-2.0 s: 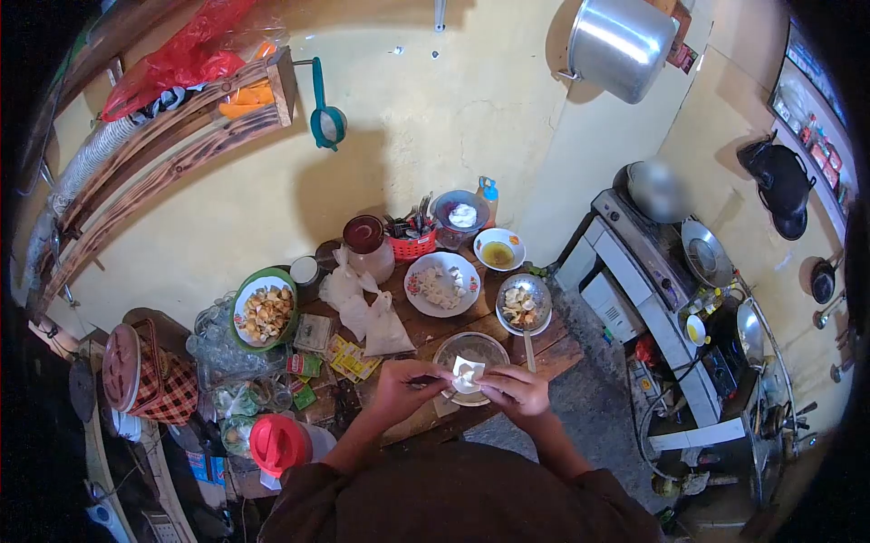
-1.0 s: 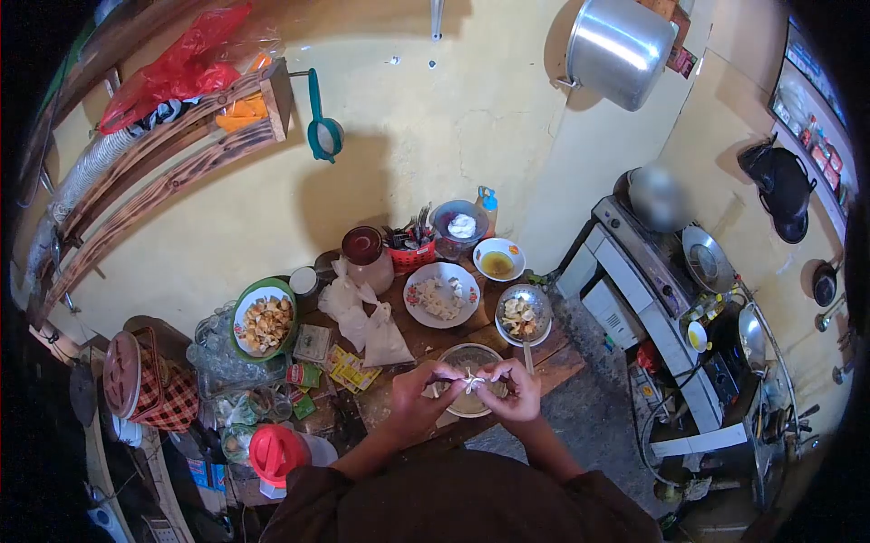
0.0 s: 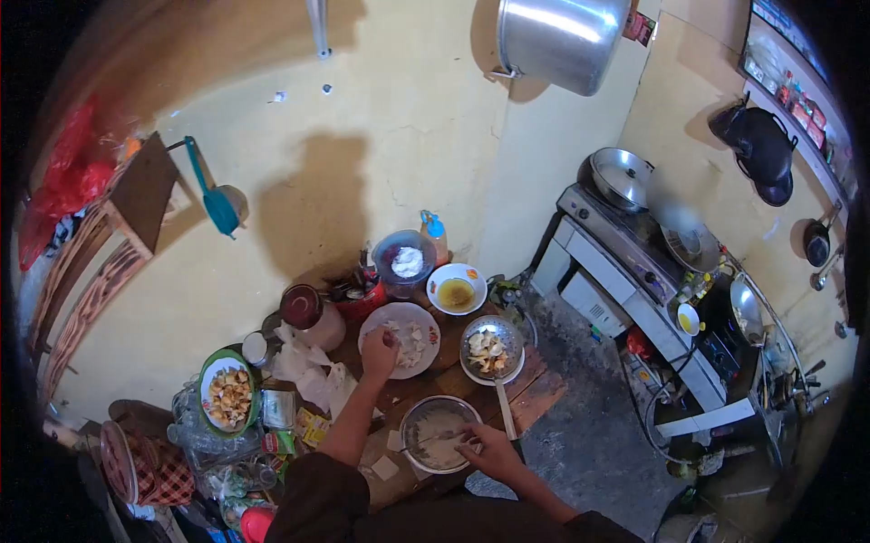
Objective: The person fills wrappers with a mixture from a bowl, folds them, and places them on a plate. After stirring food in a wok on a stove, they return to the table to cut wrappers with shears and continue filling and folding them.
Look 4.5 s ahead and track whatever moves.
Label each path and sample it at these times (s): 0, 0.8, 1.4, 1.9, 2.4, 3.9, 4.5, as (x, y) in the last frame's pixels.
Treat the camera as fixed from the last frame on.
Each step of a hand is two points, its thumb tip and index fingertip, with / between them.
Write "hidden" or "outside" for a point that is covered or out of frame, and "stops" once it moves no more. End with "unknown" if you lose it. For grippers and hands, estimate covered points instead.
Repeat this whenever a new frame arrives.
white square dumpling wrapper: (385, 468) (385, 468) (385, 468) (387, 467) (380, 456) (427, 437) (412, 431)
metal spoon: (432, 440) (432, 440) (418, 450) (445, 447) (449, 448) (446, 453) (429, 461)
left hand: (396, 340)/(391, 335) (392, 326)/(386, 316) (367, 462)/(358, 449) (383, 470)/(376, 463) (380, 461)/(374, 456) (418, 433)/(423, 436) (405, 428)/(411, 420)
right hand: (460, 448)/(463, 432) (453, 451)/(452, 434) (427, 449)/(420, 446) (452, 448)/(446, 445) (462, 457)/(463, 456) (448, 451)/(452, 447) (432, 462)/(436, 460)

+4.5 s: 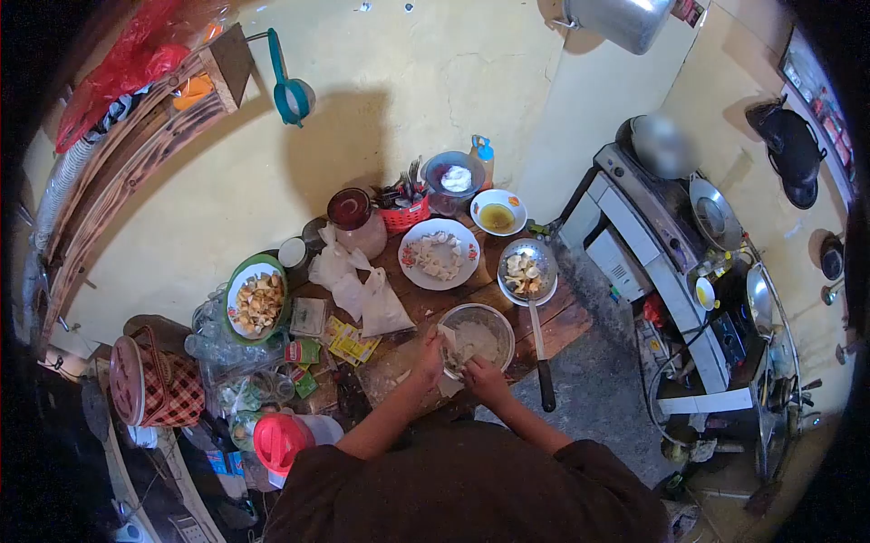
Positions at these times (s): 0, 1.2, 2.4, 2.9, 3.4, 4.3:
white square dumpling wrapper: (447, 338) (446, 336) (463, 351) (443, 343) (429, 336) (461, 352)
metal spoon: (462, 369) (478, 357) (505, 339) (510, 333) (481, 360) (470, 371)
left hand: (441, 334)/(447, 327) (439, 333)/(445, 328) (448, 352)/(461, 340) (430, 350)/(443, 337) (413, 343)/(408, 316) (436, 369)/(439, 352)
right hand: (464, 370)/(468, 369) (484, 344)/(480, 360) (539, 318)/(527, 322) (547, 319)/(535, 324) (464, 384)/(470, 369) (481, 363)/(481, 353)

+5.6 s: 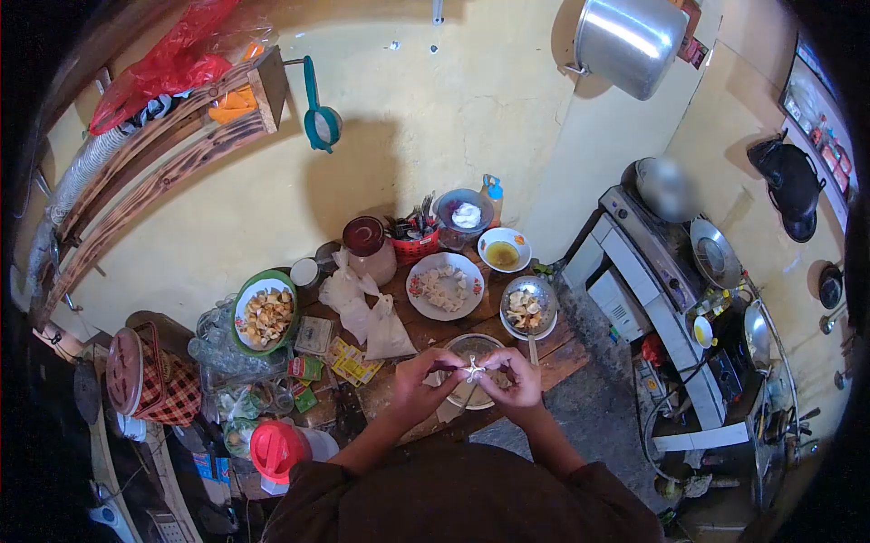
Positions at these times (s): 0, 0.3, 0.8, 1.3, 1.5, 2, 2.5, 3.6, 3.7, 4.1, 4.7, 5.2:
white square dumpling wrapper: (472, 371) (472, 363) (436, 302) (445, 289) hidden hidden hidden hidden hidden hidden hidden hidden
white square dumpling wrapper: (410, 405) (410, 405) (410, 405) (410, 405) (410, 405) (410, 405) (414, 404) (424, 374) (438, 376) (436, 375) (437, 376) (432, 370)
metal spoon: (468, 399) (468, 399) (468, 399) (468, 399) (468, 399) (464, 397) (495, 366) (474, 398) (474, 398) (485, 393) (474, 390) (490, 379)
left hand: (462, 375)/(456, 362) (464, 364)/(459, 350) (446, 308)/(441, 299) (449, 293)/(447, 288) (449, 293)/(447, 287) (417, 383)/(417, 376) (407, 405)/(404, 396) (419, 375)/(420, 375) (430, 372)/(434, 372) stops
right hand: (477, 373)/(486, 359) (478, 366)/(485, 353) (486, 374)/(495, 351) (491, 381)/(496, 361) (489, 384)/(486, 367) (475, 393)/(471, 390) (500, 370)/(498, 364) (480, 401)/(483, 398) (479, 399)/(483, 396) (483, 389)/(490, 390) (476, 386)/(480, 390) (490, 372)/(490, 375)

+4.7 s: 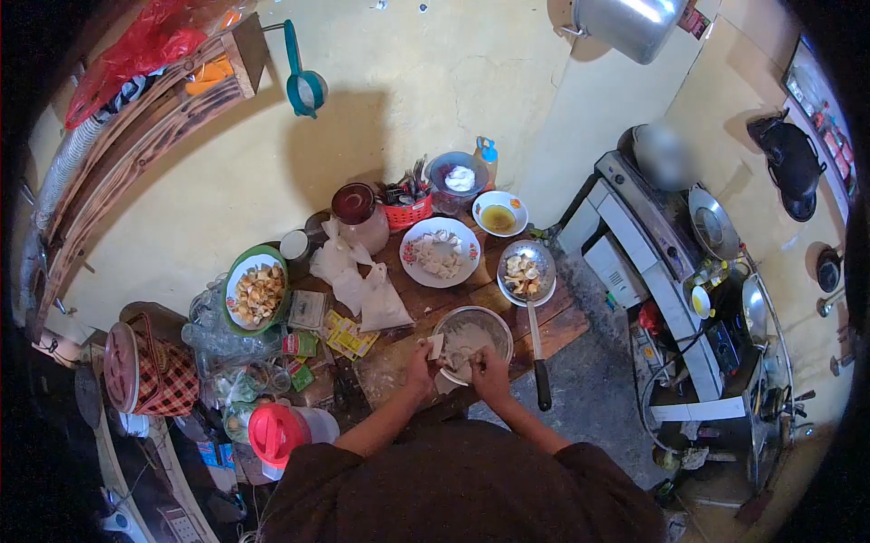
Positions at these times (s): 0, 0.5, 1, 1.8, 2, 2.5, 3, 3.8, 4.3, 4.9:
white square dumpling wrapper: (435, 346) (430, 340) (441, 342) (441, 334) (461, 340) (467, 342) (465, 344) (466, 343) (453, 340) (440, 338)
metal spoon: (473, 360) (489, 349) (474, 353) (511, 328) (507, 327) (502, 340) (513, 335) (500, 333) (501, 333) (466, 371)
left hand: (428, 342)/(432, 342) (423, 338)/(427, 340) (433, 339)/(437, 341) (430, 331)/(435, 327) (447, 338)/(455, 331) (450, 344)/(463, 334) (449, 347)/(453, 333) (451, 349)/(446, 330) (440, 346)/(433, 327) (426, 333)/(433, 325)
right hand: (476, 356)/(480, 360) (490, 341)/(490, 344) (477, 344)/(468, 350) (550, 323)/(543, 320) (542, 322)/(537, 319) (525, 326)/(521, 327) (536, 322)/(531, 324) (521, 312)/(519, 317) (532, 308)/(529, 311) (469, 382)/(460, 367)

